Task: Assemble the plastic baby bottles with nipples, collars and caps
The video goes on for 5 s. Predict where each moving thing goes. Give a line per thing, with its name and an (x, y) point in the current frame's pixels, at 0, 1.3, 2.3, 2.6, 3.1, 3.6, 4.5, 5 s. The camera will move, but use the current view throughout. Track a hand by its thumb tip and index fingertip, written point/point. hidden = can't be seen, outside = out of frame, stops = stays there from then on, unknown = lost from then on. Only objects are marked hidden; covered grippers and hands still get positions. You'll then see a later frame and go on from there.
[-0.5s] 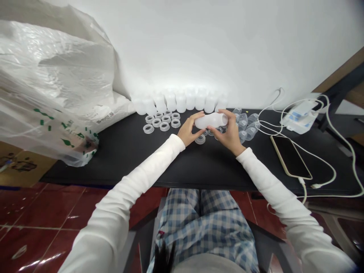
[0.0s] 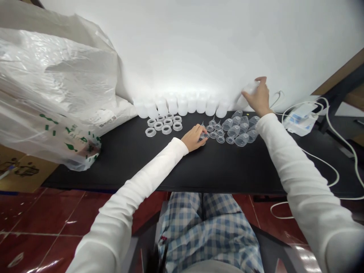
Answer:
frosted plastic baby bottle: (245, 97) (236, 106) stops
translucent collar ring: (203, 136) (202, 136) (199, 139) (196, 136) (197, 126) (195, 123) (160, 121) (139, 131)
clear silicone nipple: (204, 134) (203, 135) (199, 137) (197, 134) (199, 125) (199, 120) (222, 113) (221, 111)
left hand: (207, 139)/(206, 135) (206, 137)/(205, 136) (202, 143)/(200, 134) (200, 139)/(196, 131) (200, 129)/(199, 120) (201, 127)/(198, 118) (166, 120)/(158, 113) (143, 132)/(139, 129)
right hand: (244, 92)/(256, 79) (249, 111)/(257, 112) (245, 122)/(243, 113) (248, 113)/(244, 109) (199, 128)/(204, 128) (199, 121)/(203, 122) (221, 117)/(221, 113) (220, 111)/(219, 110)

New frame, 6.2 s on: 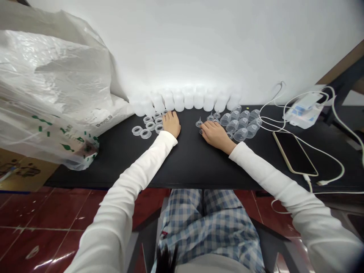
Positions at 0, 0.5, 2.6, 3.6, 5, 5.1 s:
frosted plastic baby bottle: (138, 107) (138, 107) (136, 97) (192, 111) stops
translucent collar ring: (171, 125) (171, 125) (171, 125) (168, 128) (196, 129) (198, 131)
clear silicone nipple: hidden hidden hidden (207, 123) (200, 129) (200, 129)
left hand: (175, 122)/(175, 115) (192, 125)/(195, 121) (148, 100)/(135, 94) (182, 128)/(180, 119) (196, 116)/(195, 121) (198, 117)/(197, 122)
right hand: (202, 130)/(201, 129) (201, 131)/(201, 130) (202, 133)/(200, 129) (204, 126)/(204, 117) (197, 134)/(198, 130) (198, 131)/(197, 129)

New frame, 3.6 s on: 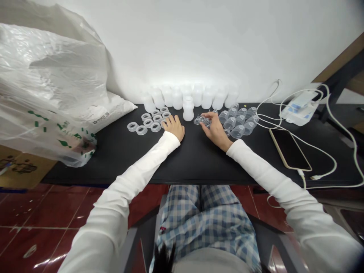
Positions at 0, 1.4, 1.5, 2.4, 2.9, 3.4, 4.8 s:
translucent collar ring: (165, 124) (193, 122) (195, 123) (200, 121) (200, 121) (200, 122) (199, 124)
clear silicone nipple: (205, 121) (197, 127) (197, 126) (200, 122) stops
left hand: (180, 126)/(178, 117) (194, 113)/(193, 118) (195, 114)/(195, 119) (199, 119)/(201, 116) (202, 120)/(197, 119) (203, 125)/(196, 123) (201, 124)/(198, 125)
right hand: (201, 123)/(201, 115) (194, 131)/(195, 127) (196, 128)/(195, 126) (200, 120)/(202, 116) (201, 119)/(202, 118) (198, 123)/(200, 122) (196, 124)/(203, 125)

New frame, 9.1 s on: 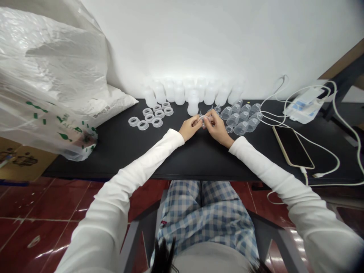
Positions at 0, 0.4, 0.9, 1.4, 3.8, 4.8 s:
translucent collar ring: (204, 118) (203, 117) (197, 115) stops
clear silicone nipple: (204, 118) (202, 118) (199, 112) stops
left hand: (203, 121)/(197, 126) (203, 115)/(198, 122) (199, 116)/(194, 115) stops

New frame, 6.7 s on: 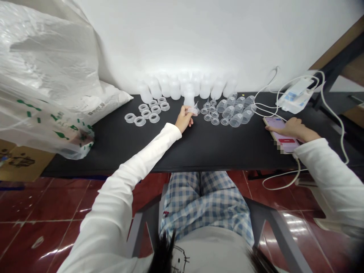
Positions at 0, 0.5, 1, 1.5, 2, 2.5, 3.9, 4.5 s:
left hand: (193, 112)/(190, 110) (194, 112)/(191, 110) (194, 113)/(191, 110) (197, 106)/(192, 110) (197, 106)/(193, 109) (201, 109)/(193, 113) (199, 111)/(192, 116) (198, 112)/(192, 115)

